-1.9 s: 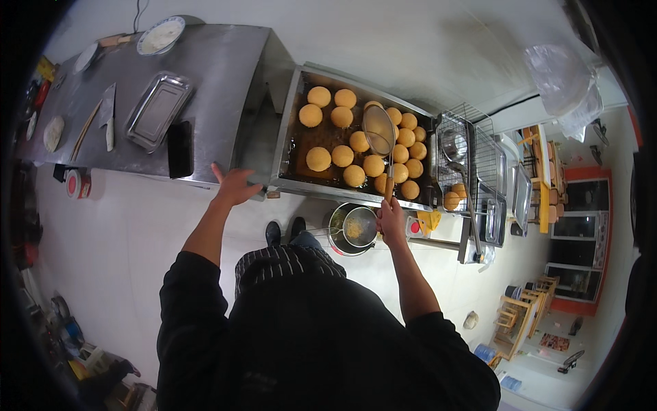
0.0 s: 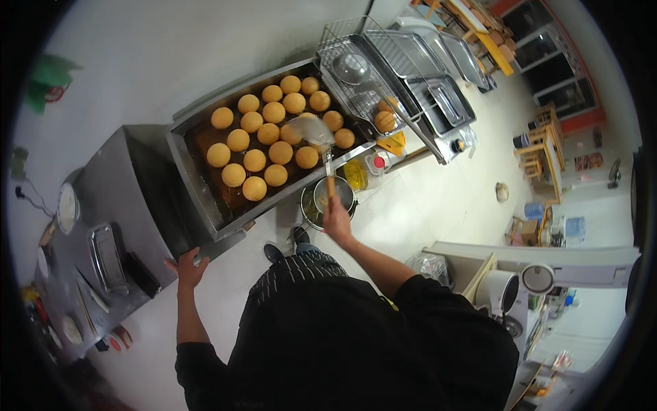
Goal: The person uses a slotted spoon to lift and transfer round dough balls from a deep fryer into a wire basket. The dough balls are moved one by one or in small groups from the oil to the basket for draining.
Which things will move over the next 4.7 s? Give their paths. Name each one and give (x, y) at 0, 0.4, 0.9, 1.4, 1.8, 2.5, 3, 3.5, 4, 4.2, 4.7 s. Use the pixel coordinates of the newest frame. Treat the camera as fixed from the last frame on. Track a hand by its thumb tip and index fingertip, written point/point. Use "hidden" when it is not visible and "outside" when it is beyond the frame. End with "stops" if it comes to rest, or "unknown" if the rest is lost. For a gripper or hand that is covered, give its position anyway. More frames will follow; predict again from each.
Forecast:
wooden-handled slotted spoon: (313, 130) (318, 119) (343, 129) (304, 138) (263, 129) (261, 95) (308, 90) (320, 88) (286, 113) (269, 110) (276, 102)
round golden dough ball: (344, 138) (344, 138) (342, 138) (308, 133) (267, 140) hidden hidden hidden hidden hidden hidden
left hand: (207, 259)/(197, 249) (207, 261)/(197, 251) (208, 260)/(198, 249) (210, 259)/(200, 248) (210, 257)/(200, 248) (198, 256)/(188, 249) (175, 262)/(170, 258) stops
right hand: (327, 204)/(332, 200) (348, 199)/(351, 196) (360, 188)/(364, 185) (319, 185)/(326, 191) (288, 191)/(292, 192) (317, 157)/(320, 155) (327, 152)/(330, 149) (350, 151)/(353, 147) (314, 163)/(317, 165) (302, 173)/(302, 174) (337, 172)/(339, 167)

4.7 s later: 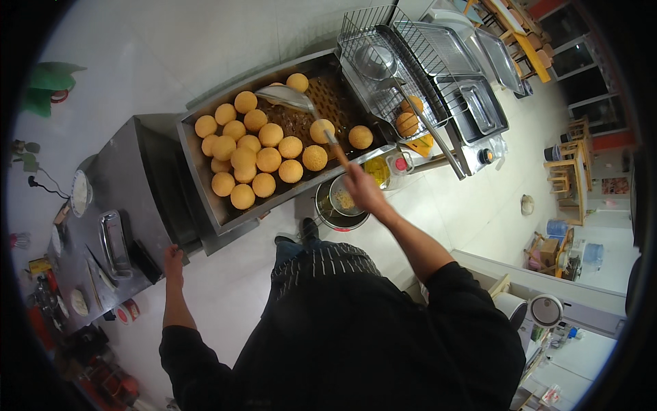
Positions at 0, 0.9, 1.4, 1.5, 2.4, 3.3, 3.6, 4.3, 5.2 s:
wooden-handled slotted spoon: (285, 98) (318, 131) (274, 103) (266, 101) (240, 179) (218, 125) (259, 126) (211, 102) (288, 89)
round golden dough ball: (360, 137) (315, 138) (264, 126) (250, 127) hidden hidden hidden hidden hidden
right hand: (346, 178)/(350, 172) (336, 181)/(342, 189) (304, 179)/(307, 180) (300, 176)/(302, 178) (300, 230)/(301, 231) (256, 177)/(258, 180) (295, 182)/(297, 185) (272, 149)/(261, 128) (316, 159)/(317, 151)

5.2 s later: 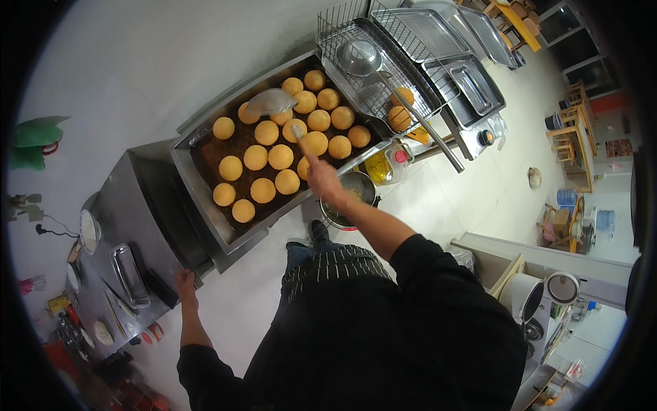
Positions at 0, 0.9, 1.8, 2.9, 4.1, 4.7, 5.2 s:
wooden-handled slotted spoon: (272, 102) (279, 138) (326, 117) (308, 104) (273, 127) (235, 145) (226, 210)
right hand: (311, 167)/(312, 159) (338, 209)/(340, 203) (368, 169)/(370, 171) (369, 178)/(372, 171) (304, 198)/(305, 201) (301, 220)/(301, 220) (294, 250)/(297, 253)

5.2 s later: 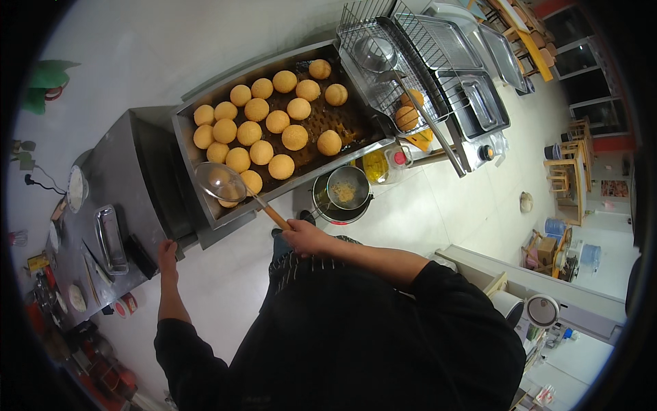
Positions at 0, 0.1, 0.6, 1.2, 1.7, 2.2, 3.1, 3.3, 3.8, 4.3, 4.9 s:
wooden-handled slotted spoon: (221, 182) (232, 175) (317, 85) (301, 129) (302, 105) (302, 106) (203, 113) (221, 104) (225, 101) (283, 120) (287, 67)
right hand: (285, 232)/(287, 236) (295, 228)/(296, 231) (357, 168)/(361, 165) (348, 204)/(353, 201) (347, 184)/(352, 177) (349, 176)/(355, 172) (231, 167)/(233, 170) (254, 163)/(257, 164) (275, 166)/(280, 160) (334, 197)/(339, 193) (326, 134)/(330, 130)

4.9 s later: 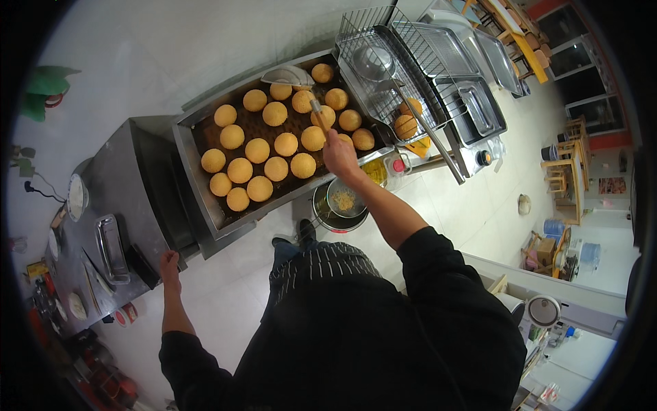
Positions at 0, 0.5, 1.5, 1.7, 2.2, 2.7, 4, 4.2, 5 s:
wooden-handled slotted spoon: (287, 77) (291, 86) (327, 102) (312, 101) (252, 113) (344, 105) (270, 101) (270, 98) (227, 194)
round golden dough ball: (322, 73) (322, 73) (323, 110) (311, 109) (252, 144) hidden hidden hidden hidden
round golden dough ball: (362, 139) (362, 139) (362, 139) (362, 139) (362, 139) (362, 139) (254, 114) hidden hidden
right hand: (327, 144)/(331, 140) (353, 153)/(355, 150) (361, 158)/(363, 159) (338, 158)/(342, 161) (315, 188)/(319, 182) (390, 170)/(394, 167) (298, 185)/(297, 184) (313, 190)/(310, 187) (297, 238)/(299, 244)

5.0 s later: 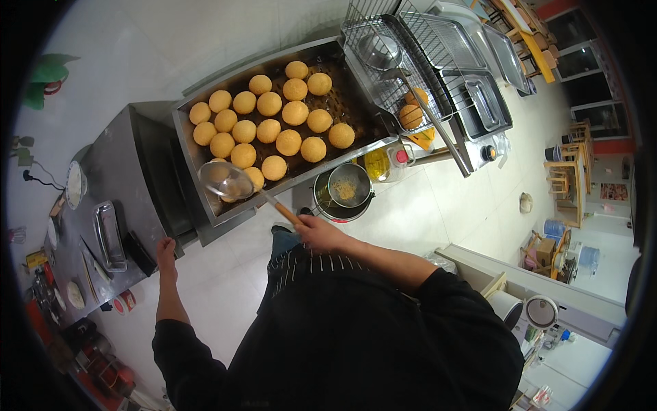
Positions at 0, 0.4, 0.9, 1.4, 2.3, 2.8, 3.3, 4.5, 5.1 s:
wooden-handled slotted spoon: (226, 180) (289, 124) (321, 77) (278, 133) (335, 108) (350, 120) (294, 119) (280, 80) (331, 104)
round golden dough ball: (341, 136) (341, 136) (341, 136) (341, 136) (341, 136) (350, 134) (288, 115) hidden hidden
right hand: (296, 226)/(298, 233) (344, 190)/(343, 193) (359, 152)/(364, 149) (351, 201)/(354, 196) (386, 186)/(390, 182) (386, 178)/(387, 183) (327, 172)/(330, 179) (336, 162)/(343, 158) (351, 162)/(352, 167)

